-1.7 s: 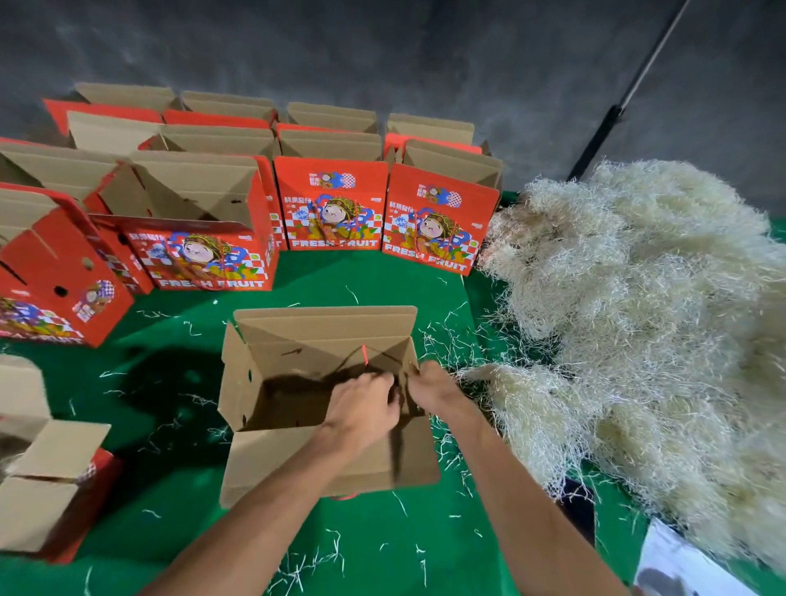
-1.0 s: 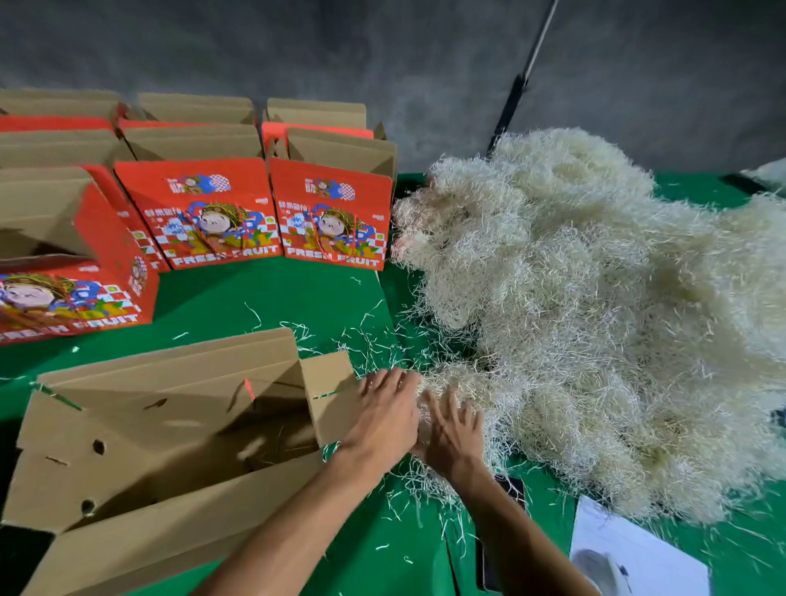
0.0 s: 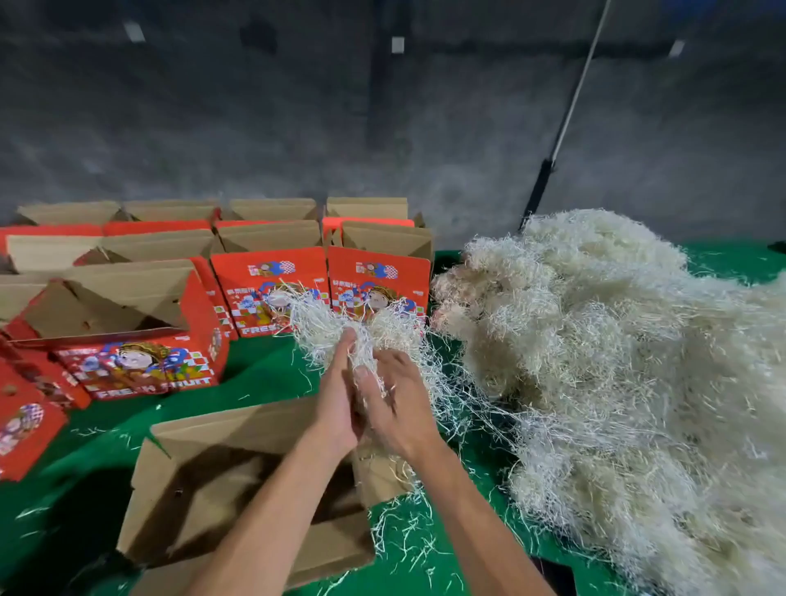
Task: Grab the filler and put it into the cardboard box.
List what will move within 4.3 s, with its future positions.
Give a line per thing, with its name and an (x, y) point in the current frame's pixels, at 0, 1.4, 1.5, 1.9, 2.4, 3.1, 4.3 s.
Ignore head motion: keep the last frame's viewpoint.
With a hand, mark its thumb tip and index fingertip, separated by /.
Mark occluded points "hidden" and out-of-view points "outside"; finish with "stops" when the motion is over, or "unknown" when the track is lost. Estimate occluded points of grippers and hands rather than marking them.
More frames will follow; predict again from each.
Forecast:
clump of shredded paper filler: (368, 344) (205, 481) (199, 483) (213, 480) (223, 482) (234, 480) (212, 433)
left hand: (362, 330)/(379, 345) (203, 438)/(219, 447) (163, 429)/(177, 442) (218, 440)/(235, 447) (164, 460)/(178, 447) (137, 456)/(141, 465) (242, 410)/(239, 396)
right hand: (361, 368)/(360, 372) (252, 417)/(261, 416) (277, 408)/(282, 434) (270, 412)/(267, 454) (318, 389)/(316, 427) (361, 392)/(352, 426) (263, 388)/(272, 392)

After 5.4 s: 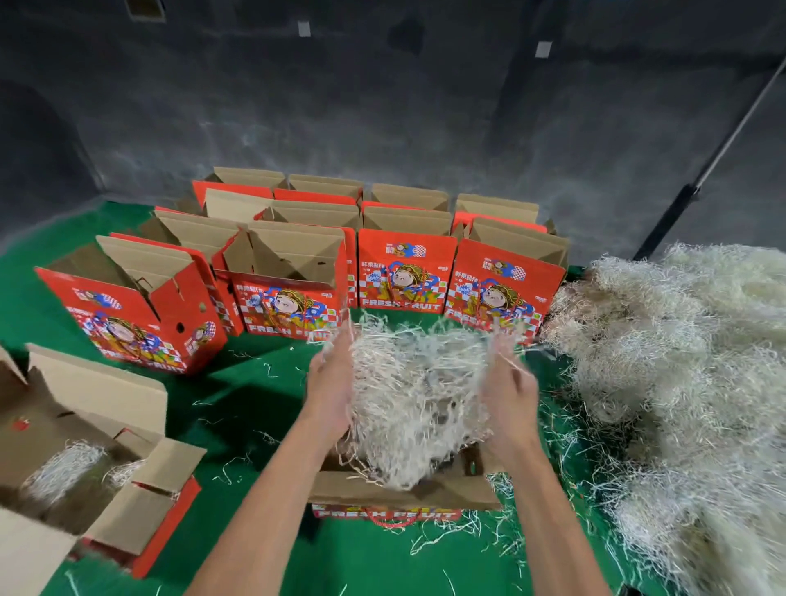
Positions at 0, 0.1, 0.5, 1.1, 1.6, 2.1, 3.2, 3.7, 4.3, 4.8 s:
clump of shredded paper filler: (415, 399) (404, 399) (400, 401) (406, 387) (413, 400) (413, 399) (413, 416) (418, 411) (419, 417) (420, 404)
left hand: (352, 321)/(335, 342) (364, 319)/(369, 334) (375, 351)/(352, 338) (351, 334)/(324, 345) (380, 378)/(361, 376) (340, 363)/(332, 368) (398, 390)/(363, 392) (344, 378)/(365, 384) (372, 401)/(331, 386) (431, 393)/(410, 376)
right hand: (497, 342)/(478, 367) (438, 372)/(431, 369) (423, 389)/(436, 389) (478, 372)/(479, 390) (462, 376)/(455, 384) (472, 392)/(475, 394) (441, 407)/(445, 410) (513, 380)/(480, 385) (478, 398)/(482, 409) (439, 396)/(434, 387)

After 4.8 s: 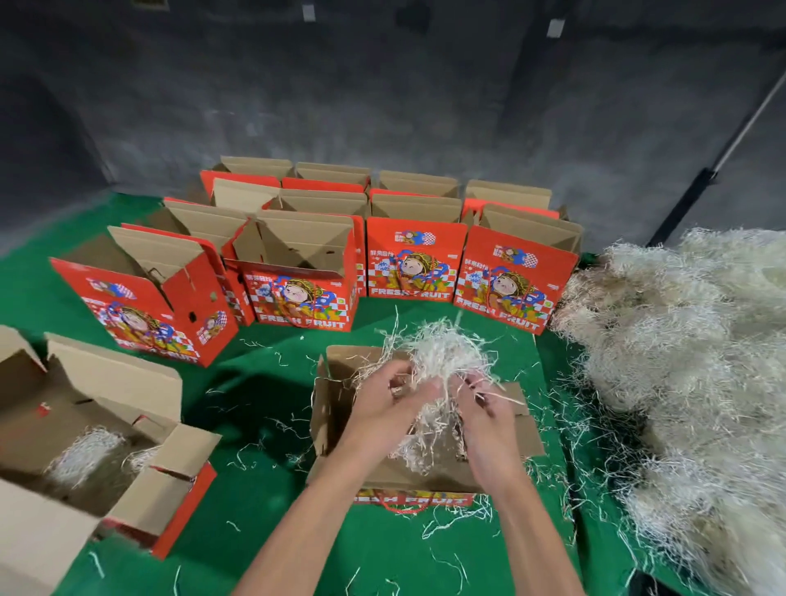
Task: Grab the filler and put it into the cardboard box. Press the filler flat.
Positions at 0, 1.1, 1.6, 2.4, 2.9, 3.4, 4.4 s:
clump of shredded paper filler: (432, 391) (414, 412) (413, 406) (411, 430) (395, 448) (403, 448) (402, 454)
left hand: (444, 380)/(422, 362) (391, 386)/(378, 375) (417, 362)/(402, 357) (382, 430)/(386, 427) (365, 447)/(363, 438) (361, 435)/(363, 436) (361, 462)/(364, 458)
right hand: (451, 383)/(446, 373) (467, 381)/(470, 370) (438, 341)/(418, 357) (429, 423)/(421, 424) (424, 442)/(426, 442) (447, 446)/(443, 449) (451, 461)/(446, 461)

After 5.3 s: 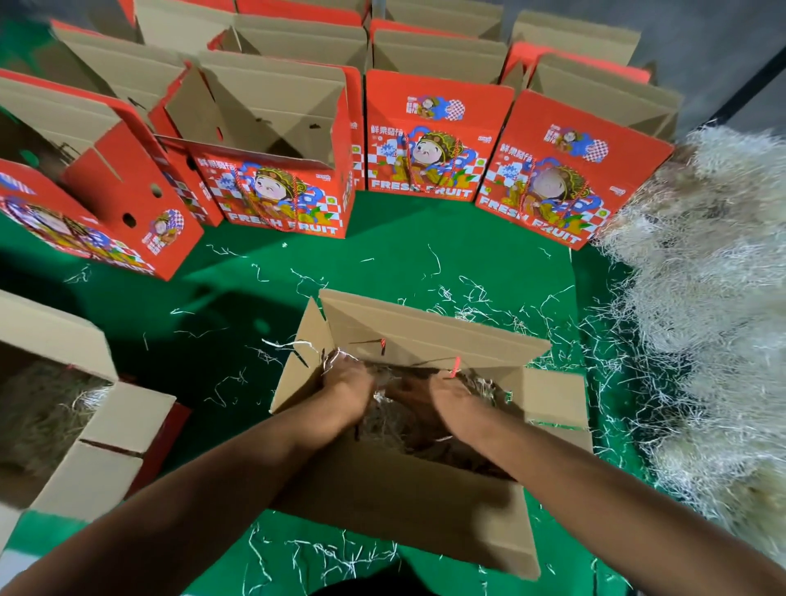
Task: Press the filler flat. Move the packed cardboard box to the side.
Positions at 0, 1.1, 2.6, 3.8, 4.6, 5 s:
clump of shredded paper filler: (403, 412) (404, 413) (402, 417) (401, 412) (415, 431) (415, 431)
left hand: (355, 398)/(357, 376) (365, 423)/(368, 390) (352, 400)/(357, 391) (360, 426)/(349, 419) (393, 330)/(378, 337) (399, 339)/(380, 343)
right hand: (416, 408)/(400, 392) (450, 427)/(445, 424) (455, 430)/(453, 420) (453, 439)/(451, 433) (487, 337)/(501, 355) (467, 349)/(469, 364)

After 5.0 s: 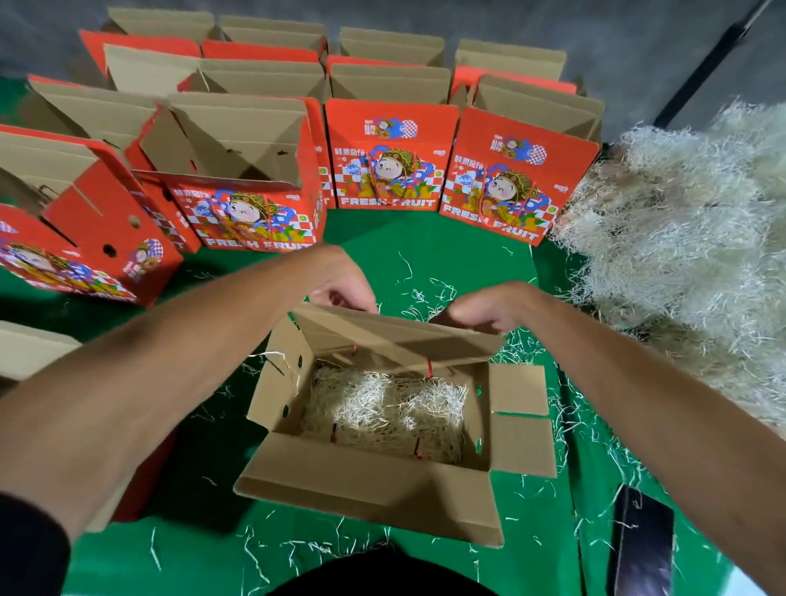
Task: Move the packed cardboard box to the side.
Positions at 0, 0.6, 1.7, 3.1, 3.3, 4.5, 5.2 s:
red cardboard fruit box: (387, 415) (393, 401) (382, 421) (395, 372) stops
clump of shredded paper filler: (387, 412) (387, 412) (387, 412) (387, 412) (387, 412) (393, 382) (392, 381)
left hand: (371, 335)/(355, 341) (365, 306)/(357, 310) (347, 450)/(362, 441) (365, 440)/(373, 454) (379, 475)/(374, 470) (370, 382)/(376, 376) (346, 372)/(344, 365)
right hand: (435, 338)/(439, 353) (462, 315)/(464, 317) (396, 480)/(407, 490) (414, 433)/(431, 443) (413, 450)/(421, 463) (413, 391)/(410, 383) (440, 376)/(437, 374)

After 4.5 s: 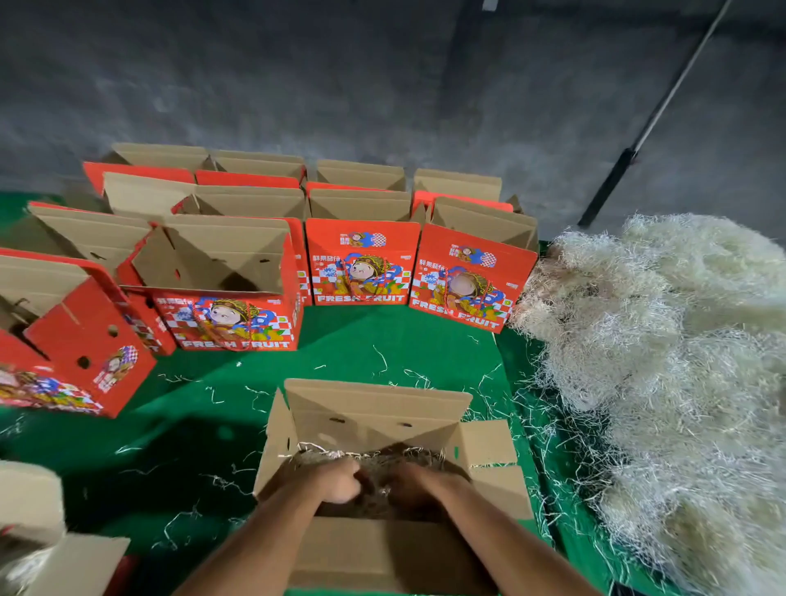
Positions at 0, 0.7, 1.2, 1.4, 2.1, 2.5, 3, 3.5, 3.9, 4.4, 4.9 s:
red cardboard fruit box: (375, 477) (375, 477) (375, 477) (379, 475) (382, 501) (326, 482) (201, 437) (104, 451) outside (17, 419) outside
clump of shredded paper filler: (375, 485) (374, 485) (384, 494) (399, 560) (399, 560) (399, 560) (399, 560) (399, 560) (399, 560) (399, 560) hidden
left hand: (351, 486)/(356, 478) (326, 477)/(323, 468) (352, 489)/(347, 481) (401, 459)/(393, 467) outside/(437, 536) (340, 509)/(355, 497) (156, 472)/(120, 420) (56, 491)/outside (57, 491)/(24, 443) outside outside
right hand: (395, 493)/(391, 483) (420, 474)/(417, 470) (409, 491)/(411, 499) (428, 441)/(426, 443) (471, 465)/(486, 460) (429, 442)/(432, 432) (295, 424)/(301, 418) (211, 425)/(219, 419) (138, 415)/(148, 415) (148, 413)/(173, 405) (67, 407)/(57, 418)

